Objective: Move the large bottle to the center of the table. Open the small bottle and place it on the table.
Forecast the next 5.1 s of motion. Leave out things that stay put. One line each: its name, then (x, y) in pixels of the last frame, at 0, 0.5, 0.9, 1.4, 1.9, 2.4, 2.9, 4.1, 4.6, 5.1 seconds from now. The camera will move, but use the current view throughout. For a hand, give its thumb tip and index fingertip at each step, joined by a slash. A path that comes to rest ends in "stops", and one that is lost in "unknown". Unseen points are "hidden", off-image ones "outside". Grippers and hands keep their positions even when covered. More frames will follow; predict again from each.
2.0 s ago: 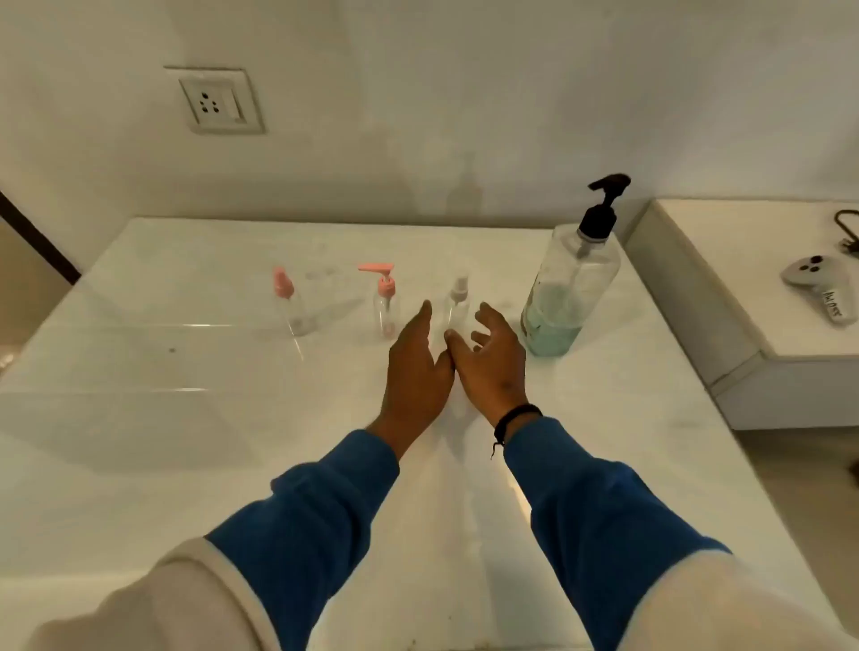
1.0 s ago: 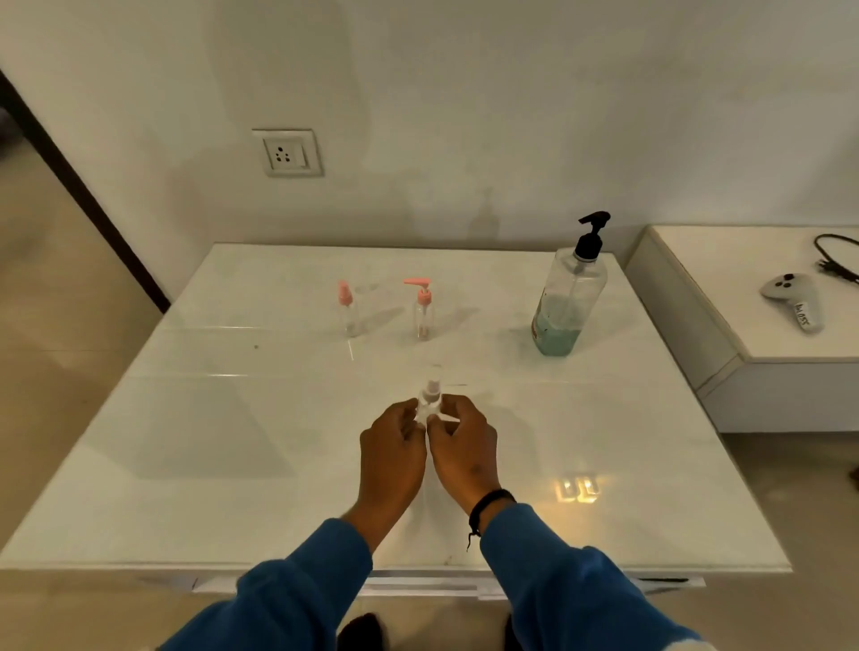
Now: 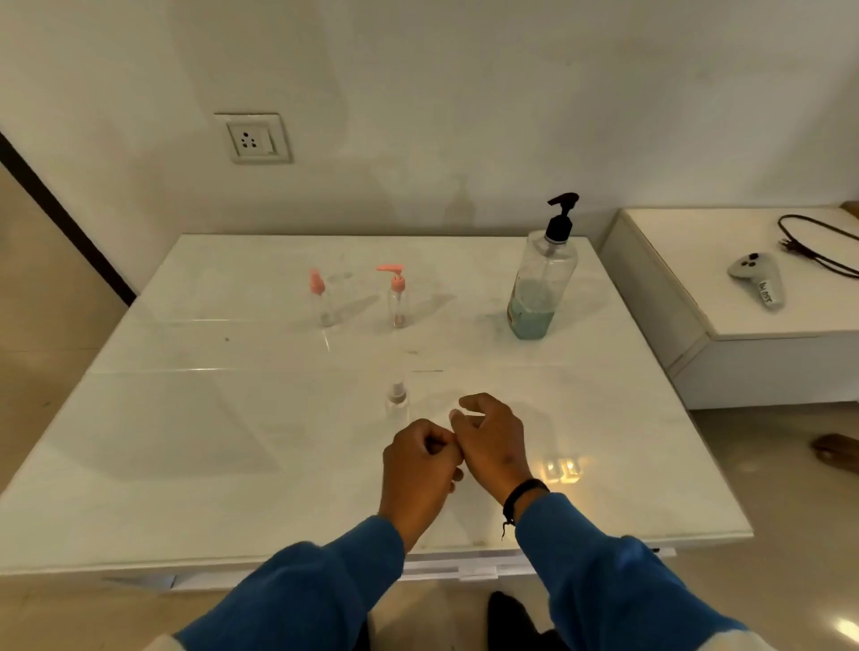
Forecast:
small clear bottle: (397, 413) (397, 413) (397, 413) (397, 413) (397, 413) (397, 413) (401, 409) (400, 406) (391, 350) outside
white spray cap with tube: (397, 392) (397, 392) (397, 392) (397, 392) (397, 392) (397, 392) (400, 389) (402, 383) (397, 316) outside
large clear bottle with black pump: (541, 278) (541, 278) (547, 271) (547, 310) (551, 382) stops
left hand: (452, 443)/(455, 443) (513, 350)/(497, 321) (535, 315)/(518, 297) (522, 362)/(515, 335) (508, 441)/(506, 401) (519, 444)/(507, 400) (401, 411)/(398, 406) (393, 409)/(398, 405) (412, 347)/(403, 349) outside
right hand: (458, 411)/(461, 399) (526, 314)/(562, 300) (523, 287)/(557, 276) (521, 327)/(557, 314) (517, 400)/(561, 381) (515, 401)/(558, 382) (476, 415)/(490, 423) (392, 380)/(398, 387) (381, 321)/(413, 328) outside

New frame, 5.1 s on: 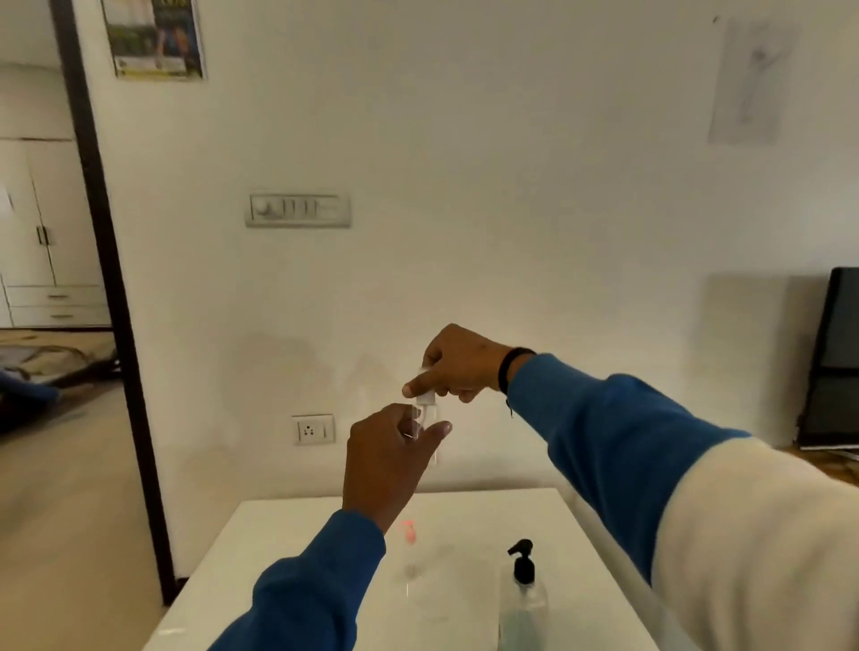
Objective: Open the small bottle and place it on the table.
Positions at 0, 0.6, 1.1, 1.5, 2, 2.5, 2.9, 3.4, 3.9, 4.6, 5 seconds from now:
small clear bottle: (428, 427) (449, 357) (452, 347) (454, 345) (448, 340) (445, 347) (443, 348) (442, 355) (445, 358) (445, 363) (436, 371)
white spray cap with tube: (425, 392) (443, 306) (451, 303) (452, 299) (447, 294) (443, 299) (439, 293) (438, 301) (440, 302) (442, 316) (442, 292)
left hand: (449, 419)/(419, 436) (467, 337)/(438, 362) (472, 332)/(440, 354) (473, 329)/(440, 347) (467, 325)/(437, 337) (462, 330)/(434, 341) (459, 334)/(432, 351) (458, 338)/(433, 350) (463, 345)/(434, 365) (462, 350)/(437, 357) (453, 363)/(427, 360)
right hand: (402, 393)/(430, 392) (424, 311)/(450, 316) (419, 290)/(460, 298) (418, 288)/(459, 292) (416, 283)/(446, 279) (413, 288)/(438, 279) (428, 301)/(424, 293) (422, 313)/(414, 297) (426, 319)/(426, 310) (410, 312)/(442, 308) (429, 307)/(433, 299)

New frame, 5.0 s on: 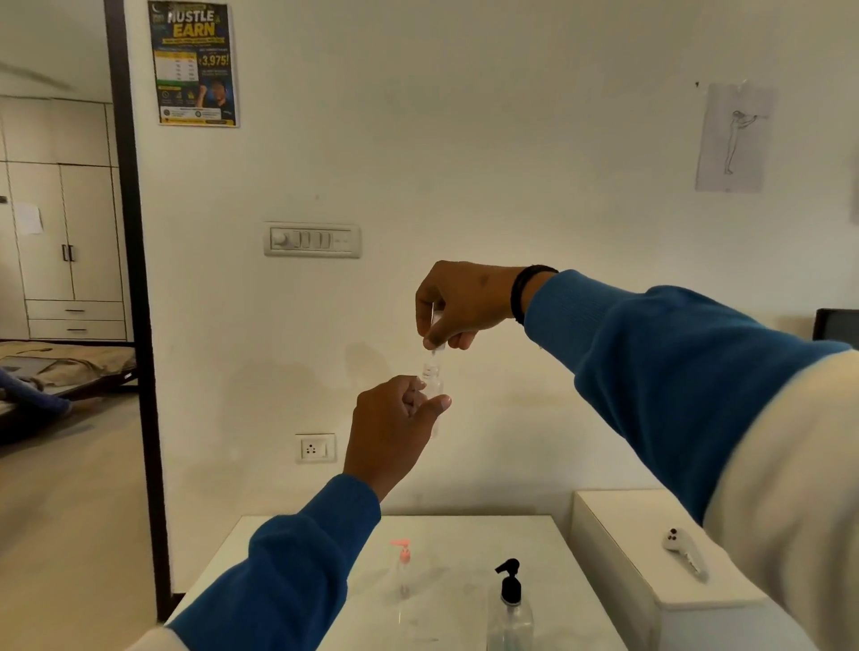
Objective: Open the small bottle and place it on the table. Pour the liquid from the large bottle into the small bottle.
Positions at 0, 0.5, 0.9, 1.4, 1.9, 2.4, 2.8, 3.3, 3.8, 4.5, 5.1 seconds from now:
small clear bottle: (431, 396) (428, 401) (424, 398) (402, 496) (366, 650) outside outside (412, 591) (482, 575) (479, 610) (468, 593)
white spray cap with tube: (438, 326) (468, 266) (499, 283) (452, 476) (410, 643) outside hidden hidden hidden hidden hidden
left hand: (444, 390)/(422, 385) (441, 397)/(420, 392) (438, 396)/(416, 393) (419, 504)/(402, 488) outside/(370, 639) outside outside (429, 598)/(417, 578) (501, 585)/(477, 560) (496, 613)/(474, 584) (483, 597)/(463, 571)
right hand: (425, 340)/(429, 333) (457, 281)/(453, 268) (486, 297)/(494, 280) (443, 477)/(456, 476) (404, 646)/(411, 642) outside outside (433, 560)/(439, 560) (525, 532)/(529, 544) (515, 566)/(517, 556) (505, 564)/(507, 558)

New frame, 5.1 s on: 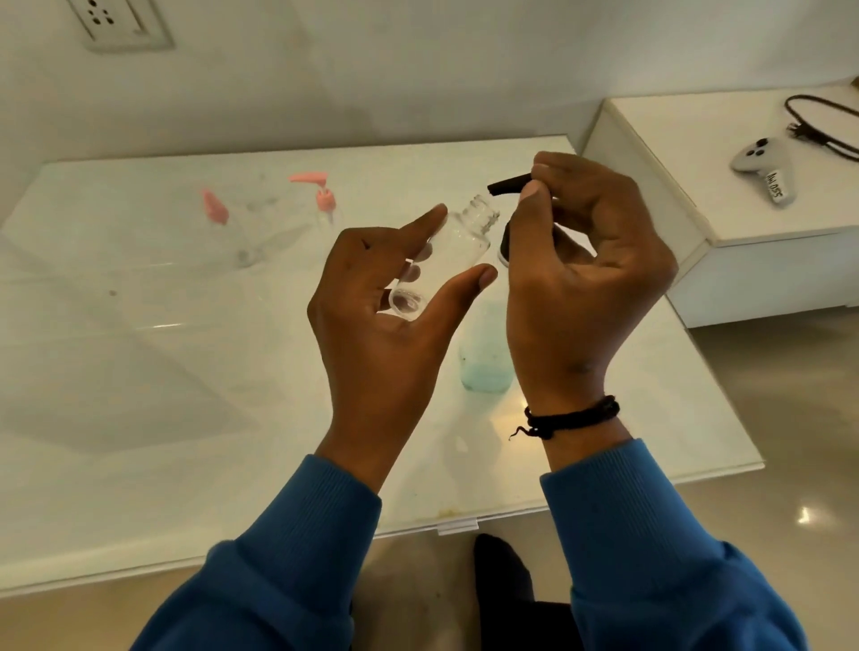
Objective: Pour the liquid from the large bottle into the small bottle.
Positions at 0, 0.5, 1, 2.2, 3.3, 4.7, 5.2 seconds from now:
small clear bottle: (443, 256) (442, 248) (449, 228) (458, 226) (458, 231) (461, 230) (467, 232)
left hand: (479, 262)/(429, 211) (475, 247)/(424, 195) (449, 272)/(408, 219) (388, 249)/(415, 239) (388, 260)/(420, 249) (396, 263)/(419, 248) (399, 264)/(424, 250)
right hand: (543, 185)/(550, 171) (540, 180)/(545, 172) (548, 167)/(536, 186) (560, 159)/(536, 203) (598, 153)/(540, 181) (591, 153)/(547, 184) (593, 166)/(548, 188)

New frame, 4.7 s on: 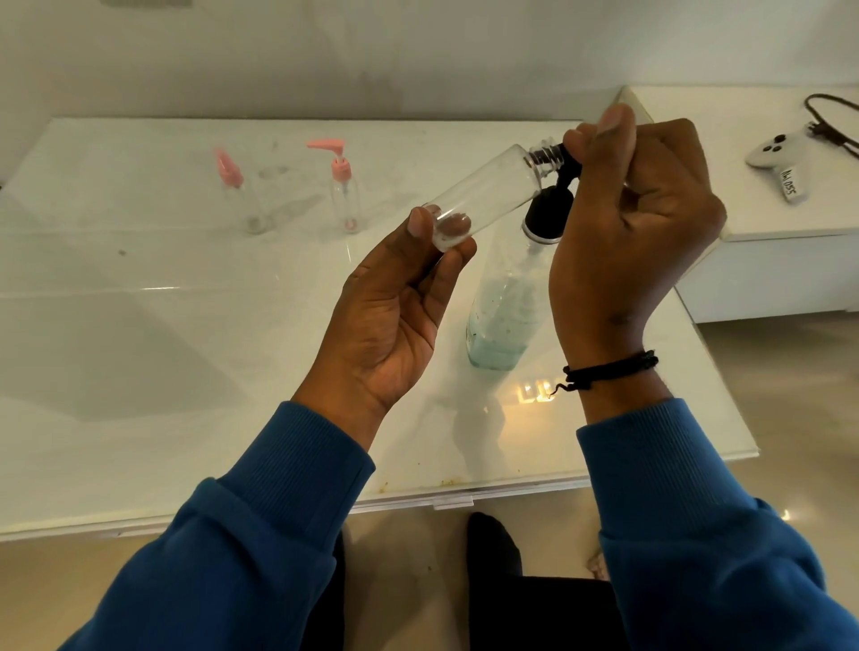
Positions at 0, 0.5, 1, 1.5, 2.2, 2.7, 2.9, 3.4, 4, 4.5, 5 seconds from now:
right hand: (624, 122)/(576, 154) (625, 135)/(577, 158) (622, 137)/(574, 164) (621, 141)/(573, 168) (623, 146)/(575, 177) (619, 148)/(571, 177) (625, 135)/(572, 161) (623, 136)/(572, 168) (625, 129)/(573, 171) (627, 126)/(574, 159) (620, 133)/(569, 161)

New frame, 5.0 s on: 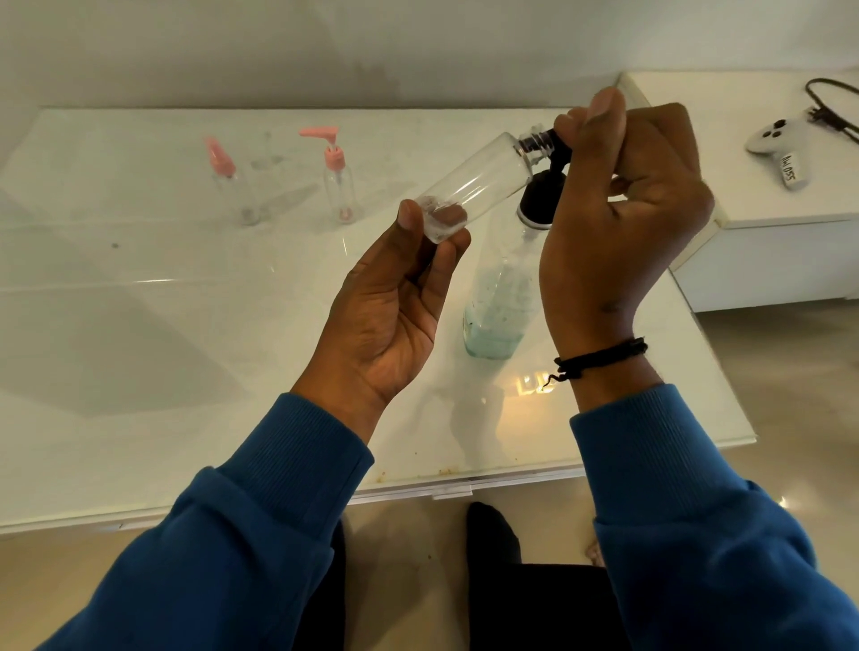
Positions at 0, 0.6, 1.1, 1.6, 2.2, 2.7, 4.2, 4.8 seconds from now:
right hand: (614, 113)/(563, 144) (614, 113)/(567, 141) (615, 111)/(564, 148) (617, 104)/(567, 151) (608, 121)/(561, 154) (609, 117)/(563, 151) (583, 131)/(562, 162) (587, 127)/(560, 165)

